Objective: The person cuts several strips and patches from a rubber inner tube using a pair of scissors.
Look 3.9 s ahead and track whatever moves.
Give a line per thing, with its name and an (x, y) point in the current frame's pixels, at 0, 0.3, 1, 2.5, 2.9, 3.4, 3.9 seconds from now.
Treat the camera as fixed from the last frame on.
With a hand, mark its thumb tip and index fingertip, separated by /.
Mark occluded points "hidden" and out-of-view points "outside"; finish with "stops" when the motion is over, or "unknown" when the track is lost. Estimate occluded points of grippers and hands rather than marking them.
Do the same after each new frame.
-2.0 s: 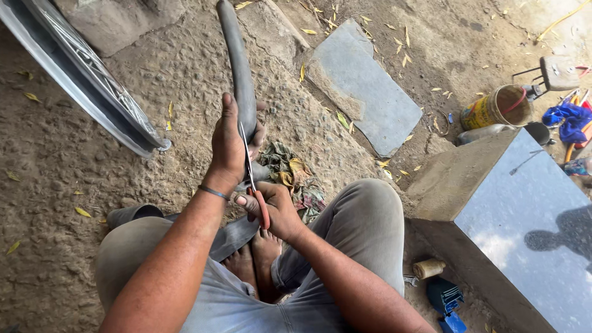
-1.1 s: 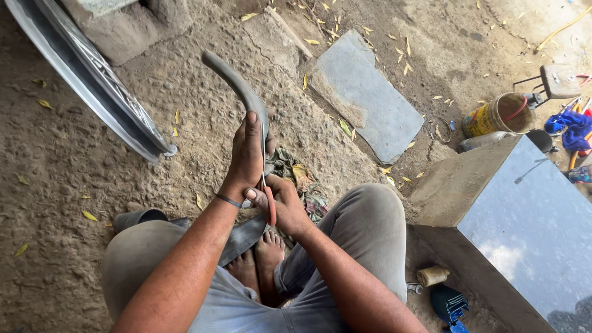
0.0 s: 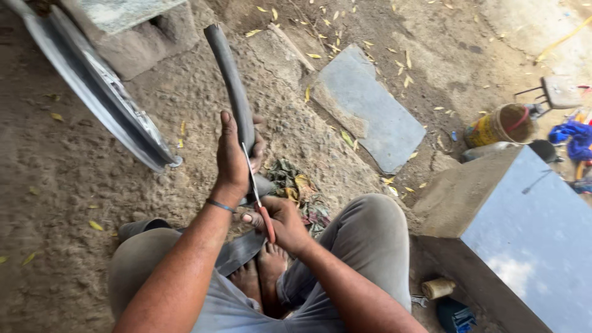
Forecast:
orange-handled scissors: (258, 202) (262, 201) (267, 198) (270, 199) (259, 203) (266, 199) (276, 199)
gray rubber inner tube: (244, 125) (250, 127) (252, 119) (267, 133) (234, 137) (253, 131) (273, 137)
left hand: (227, 116)/(265, 122) (233, 123)/(273, 124) (244, 122)/(268, 122) (250, 126)/(282, 130) (208, 114)/(252, 118) (234, 118)/(271, 128) (252, 126)/(284, 134)
right hand: (246, 217)/(259, 216) (250, 213)/(262, 217) (254, 212)/(260, 221) (257, 209)/(259, 214) (247, 228)/(251, 219) (251, 216)/(261, 213) (257, 213)/(265, 205)

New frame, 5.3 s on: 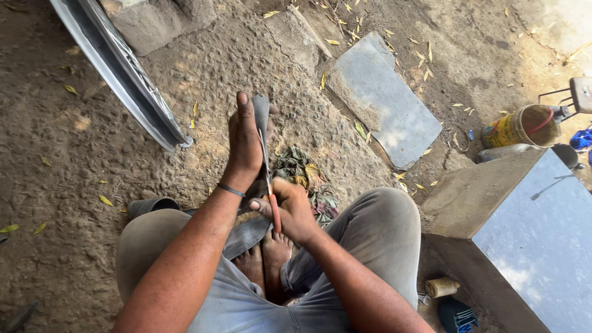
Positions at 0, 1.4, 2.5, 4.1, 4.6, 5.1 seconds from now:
orange-handled scissors: (270, 188) (291, 176) (311, 136) (361, 128) (363, 118) (384, 116)
gray rubber inner tube: (262, 125) (290, 132) (278, 179) (252, 187) (252, 195) (268, 161)
left hand: (238, 101)/(274, 118) (285, 114)/(295, 132) (308, 122)/(305, 127) (265, 121)/(264, 134) (266, 200)/(262, 204) (264, 143)/(264, 150)
right hand: (251, 205)/(267, 199) (274, 186)/(276, 182) (299, 160)/(295, 169) (396, 135)/(352, 144) (378, 123)/(348, 126) (359, 124)/(348, 126)

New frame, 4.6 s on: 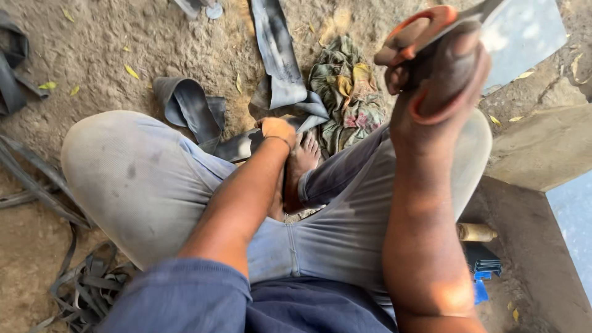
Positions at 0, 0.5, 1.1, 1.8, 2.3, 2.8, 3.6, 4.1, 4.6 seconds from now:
orange-handled scissors: (453, 32) (491, 36) (459, 48) (416, 49) (384, 58) (347, 68) (385, 58) (408, 51) (426, 42)
gray rubber inner tube: (278, 111) (297, 76) (352, 54) (332, 51) (309, 52) (307, 26) (318, 34) (327, 56) (332, 56)
left hand: (293, 121)/(288, 124) (296, 49)/(295, 59) (338, 103)/(341, 86) (326, 79)/(329, 79) (312, 37)/(324, 32) outside outside (330, 66)/(336, 51) (317, 53)/(329, 40)
right hand: (479, 47)/(420, 44) (442, 43)/(420, 43) (399, 42)/(389, 72) (361, 71)/(360, 59) (329, 75)/(333, 76) (311, 69)/(322, 79) (339, 67)/(351, 73) (351, 56)/(359, 57) (375, 53)/(382, 52)

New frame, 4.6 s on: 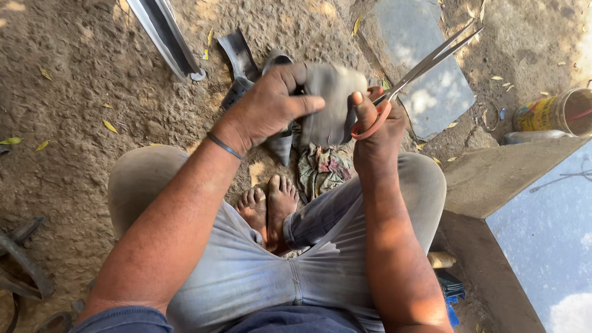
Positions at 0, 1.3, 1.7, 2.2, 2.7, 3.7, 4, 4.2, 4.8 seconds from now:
orange-handled scissors: (392, 93) (300, 126) (301, 126) (307, 116) (304, 128) (305, 123) (304, 132) (304, 119) (306, 123)
gray rubber inner tube: (328, 102) (291, 60) (294, 59) (306, 64) (303, 72) (308, 77) (294, 58) (312, 67) (313, 82)
left hand: (320, 100)/(327, 91) (289, 84)/(294, 43) (293, 86)/(300, 46) (301, 90)/(308, 58) (299, 96)/(302, 49) (298, 90)/(306, 55) (292, 84)/(294, 46) (297, 94)/(304, 55) (300, 101)/(305, 53)
right hand: (359, 99)/(362, 99) (281, 143)/(294, 149) (282, 141)/(293, 144) (286, 141)/(319, 113) (282, 145)/(298, 123) (283, 136)/(296, 137) (288, 146)/(288, 140) (285, 132)/(291, 128) (284, 131)/(300, 131)

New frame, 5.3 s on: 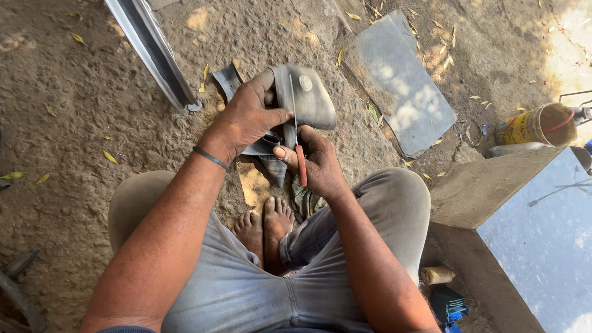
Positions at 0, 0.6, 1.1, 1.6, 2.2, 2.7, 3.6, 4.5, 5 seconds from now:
orange-handled scissors: (297, 140) (296, 142) (296, 140) (296, 155) (291, 142) (293, 140) (297, 141) stops
left hand: (288, 112)/(291, 84) (289, 126)/(294, 92) (286, 115)/(292, 89) (290, 125)/(295, 86) (286, 118)/(298, 85) (289, 113)/(298, 93) (288, 118)/(298, 91) stops

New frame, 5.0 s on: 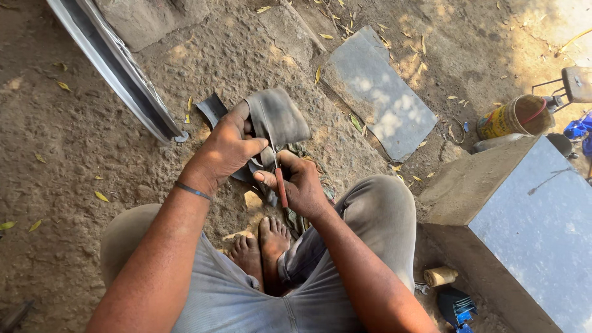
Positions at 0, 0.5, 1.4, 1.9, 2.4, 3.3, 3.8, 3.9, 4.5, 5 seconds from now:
left hand: (265, 143)/(272, 116) (264, 148)/(268, 128) (265, 148)/(268, 121) (262, 138)/(259, 87) (269, 144)/(264, 94) (268, 143)/(273, 117) (267, 135)/(274, 118) (264, 134)/(270, 111) (265, 141)/(270, 115) (264, 139)/(271, 120)

